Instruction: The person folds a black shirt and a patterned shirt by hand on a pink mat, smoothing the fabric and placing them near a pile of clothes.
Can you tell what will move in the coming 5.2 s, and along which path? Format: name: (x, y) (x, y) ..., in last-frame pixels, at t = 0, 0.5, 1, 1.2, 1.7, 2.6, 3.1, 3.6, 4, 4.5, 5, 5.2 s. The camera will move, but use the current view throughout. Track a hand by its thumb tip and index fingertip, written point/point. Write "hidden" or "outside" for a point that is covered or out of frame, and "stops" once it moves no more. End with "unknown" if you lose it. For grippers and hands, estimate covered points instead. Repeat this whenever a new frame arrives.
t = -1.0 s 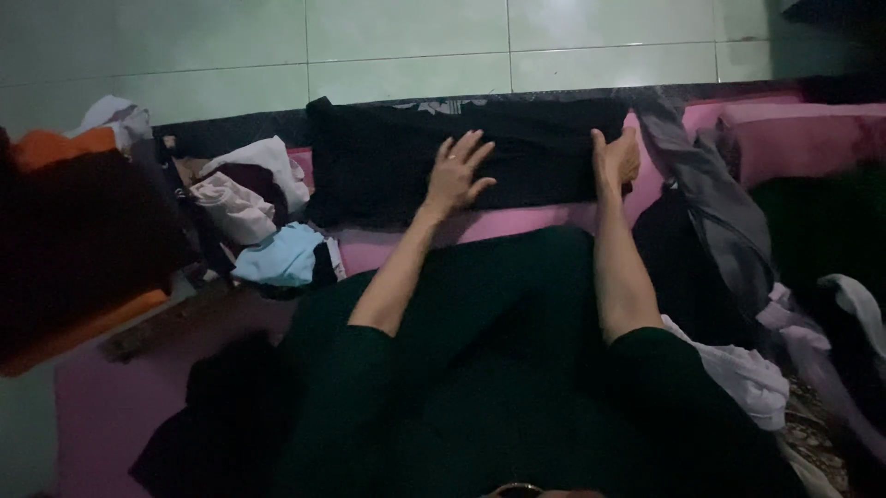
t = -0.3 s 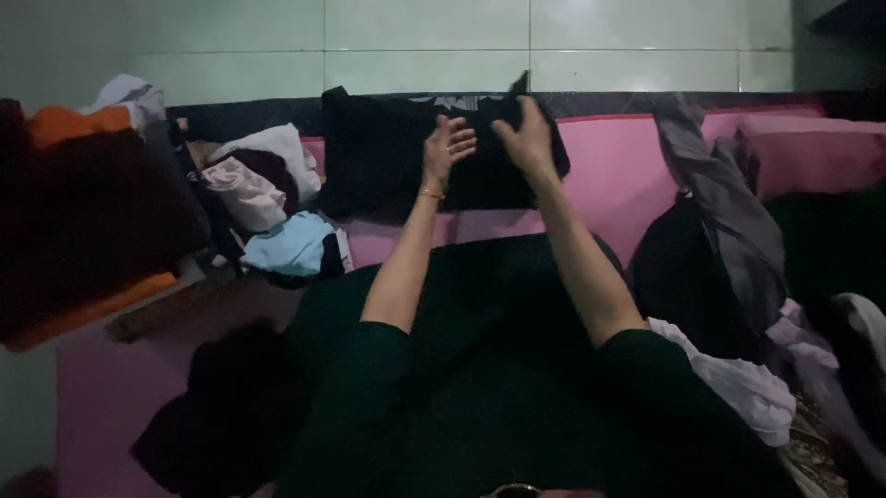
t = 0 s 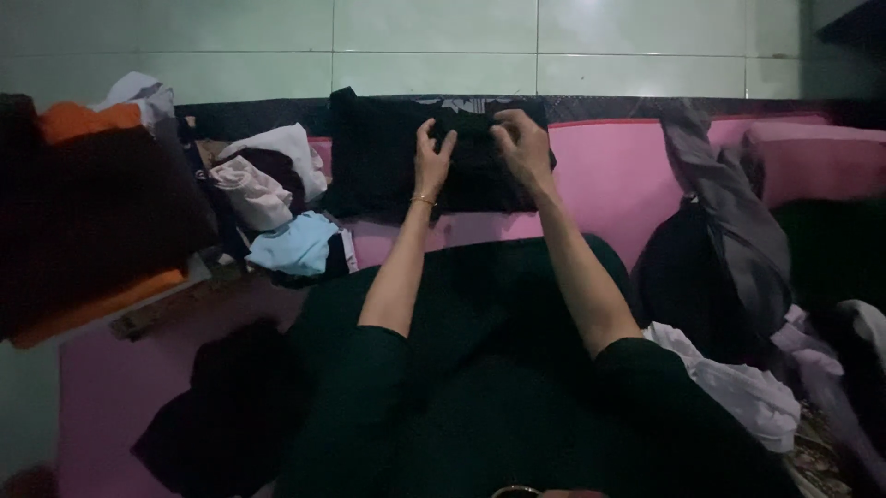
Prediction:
black shirt with grey print: (440, 155) (443, 154) (440, 158) (440, 159) (441, 155) (470, 158) (448, 156) (450, 158) (451, 156) (454, 151) (455, 139) (444, 113)
left hand: (450, 129)/(439, 121) (472, 145)/(471, 137) (456, 117)/(455, 97) (464, 112)/(456, 109) (475, 143)/(463, 107) (503, 168)/(512, 139) (387, 132)/(385, 128) (449, 159)/(442, 138) (416, 178)/(406, 144) (456, 158)/(439, 121) (449, 148)/(438, 137) (418, 114)/(427, 116)
right hand: (493, 132)/(498, 116) (497, 176)/(513, 153) (485, 149)/(484, 147) (469, 185)/(472, 164) (500, 157)/(511, 139) (523, 136)/(544, 108) (425, 149)/(430, 120) (435, 190)/(438, 150) (449, 163)/(458, 127) (458, 150)/(471, 113) (475, 132)/(499, 120) (457, 131)/(460, 105)

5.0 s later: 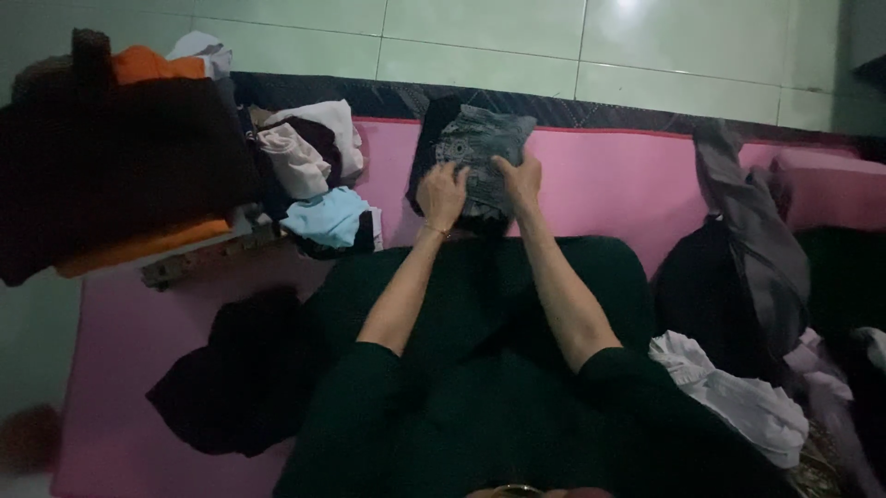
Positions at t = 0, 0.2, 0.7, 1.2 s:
black shirt with grey print: (473, 162) (466, 137) (474, 172) (475, 162)
left hand: (467, 170)/(456, 158) (440, 135)/(448, 137) (398, 125)/(424, 119) (482, 172)/(472, 139)
right hand: (495, 158)/(519, 148) (478, 156)/(484, 131) (470, 220)/(451, 195) (478, 177)/(479, 142)

